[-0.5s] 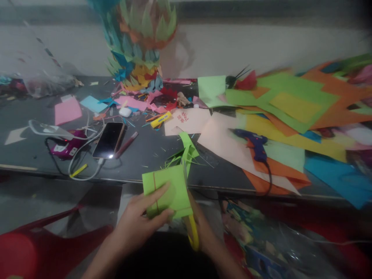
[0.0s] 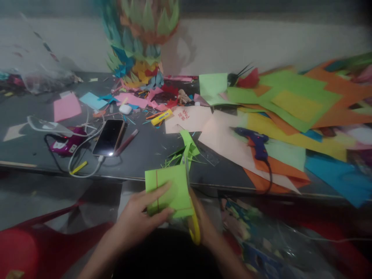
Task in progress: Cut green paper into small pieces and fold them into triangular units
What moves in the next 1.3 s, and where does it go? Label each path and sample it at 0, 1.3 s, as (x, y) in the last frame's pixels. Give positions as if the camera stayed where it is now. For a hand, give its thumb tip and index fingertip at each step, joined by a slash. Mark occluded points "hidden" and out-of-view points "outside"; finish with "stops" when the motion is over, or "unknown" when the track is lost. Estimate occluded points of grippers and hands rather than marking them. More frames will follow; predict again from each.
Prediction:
yellow and red scissors: (191, 201) (213, 172)
left hand: (170, 208)/(170, 182) (158, 189)/(164, 185)
right hand: (180, 206)/(175, 196) (192, 186)/(197, 182)

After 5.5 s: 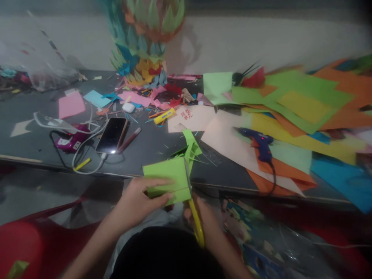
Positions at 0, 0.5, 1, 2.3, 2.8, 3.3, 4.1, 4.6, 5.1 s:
green paper stack: (167, 182) (166, 181) (160, 175) (163, 180) (165, 183) (159, 175) (160, 174) (160, 161) (161, 163)
yellow and red scissors: (191, 200) (193, 197) hidden (188, 203) (190, 202) (188, 207) (187, 202) (186, 187) hidden
left hand: (171, 193)/(174, 182) (170, 192)/(173, 182) (164, 183)/(167, 175) (166, 187)/(169, 180) (168, 191)/(173, 184) (164, 184)/(166, 176) (163, 181)/(166, 173) (165, 168)/(167, 161) (166, 170)/(168, 163)
right hand: (183, 200)/(181, 205) (188, 192)/(183, 203) unknown

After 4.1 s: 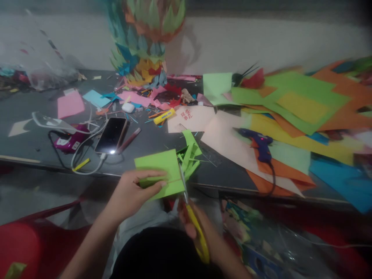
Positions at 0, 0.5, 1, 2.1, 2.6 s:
green paper stack: (160, 174) (160, 161) (161, 164) (163, 171) (166, 186)
yellow and red scissors: (187, 203) (186, 188) hidden (193, 187) (200, 179)
left hand: (163, 181)/(166, 174) (165, 168)/(167, 161) (166, 171)/(168, 163) (167, 178)/(168, 170) (167, 183)/(169, 177)
right hand: (181, 206)/(179, 214) (183, 189)/(179, 201) unknown

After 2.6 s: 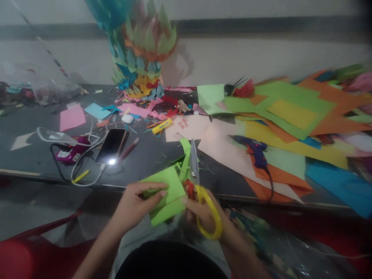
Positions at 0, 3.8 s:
green paper stack: (164, 195) (165, 178)
yellow and red scissors: (196, 188) (186, 204)
left hand: (165, 193)/(167, 186) (167, 186)/(173, 181)
right hand: (181, 197)/(185, 205) (182, 211)/(179, 219)

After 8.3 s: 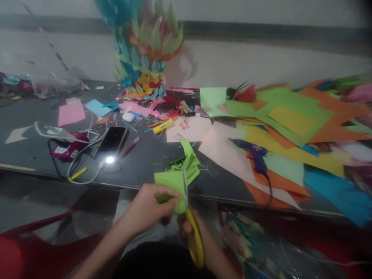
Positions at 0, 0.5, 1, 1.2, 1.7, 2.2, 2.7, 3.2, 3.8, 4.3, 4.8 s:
green paper stack: (171, 192) (168, 189) (151, 169) (151, 168) (163, 182) (138, 163) (152, 144) (146, 144) stops
yellow and red scissors: (188, 209) (189, 208) (188, 210) (182, 212) (196, 191) (213, 167) (225, 152) stops
bunch of green paper scraps: (187, 167) (187, 167) (187, 167) (187, 167) (187, 167) (187, 167) (187, 167) (184, 169) (133, 192) hidden hidden
wide green paper strip: (187, 149) (187, 149) (187, 149) (187, 149) (187, 149) (187, 149) (187, 149) (187, 149) (188, 150) (205, 199) hidden
left hand: (176, 200)/(182, 199) (174, 195)/(178, 193) (153, 174)/(156, 164) (153, 179)/(154, 162) (167, 196)/(168, 178) (133, 161)/(128, 145) (164, 147)/(163, 135) (180, 167)/(190, 161) (127, 188)/(136, 183) unknown
right hand: (181, 218)/(175, 215) (190, 222)/(178, 224) (189, 221)/(171, 217) (180, 217)/(166, 211) (172, 191)/(169, 190) unknown

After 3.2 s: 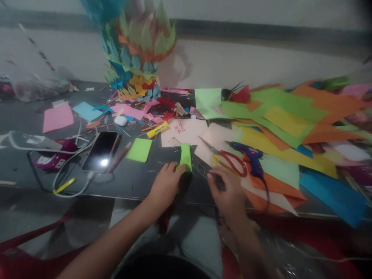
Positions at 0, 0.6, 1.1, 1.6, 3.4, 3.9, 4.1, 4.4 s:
bunch of green paper scraps: (179, 180) (122, 211) hidden hidden hidden hidden hidden hidden
wide green paper strip: (186, 156) (183, 156) (202, 208) hidden hidden hidden hidden hidden
left hand: (176, 174)/(186, 166) (118, 201)/(128, 195) unknown
right hand: (211, 174)/(210, 172) (167, 192)/(173, 169) (215, 237)/(203, 230) (209, 223)/(201, 222) (183, 228)/(178, 227) unknown

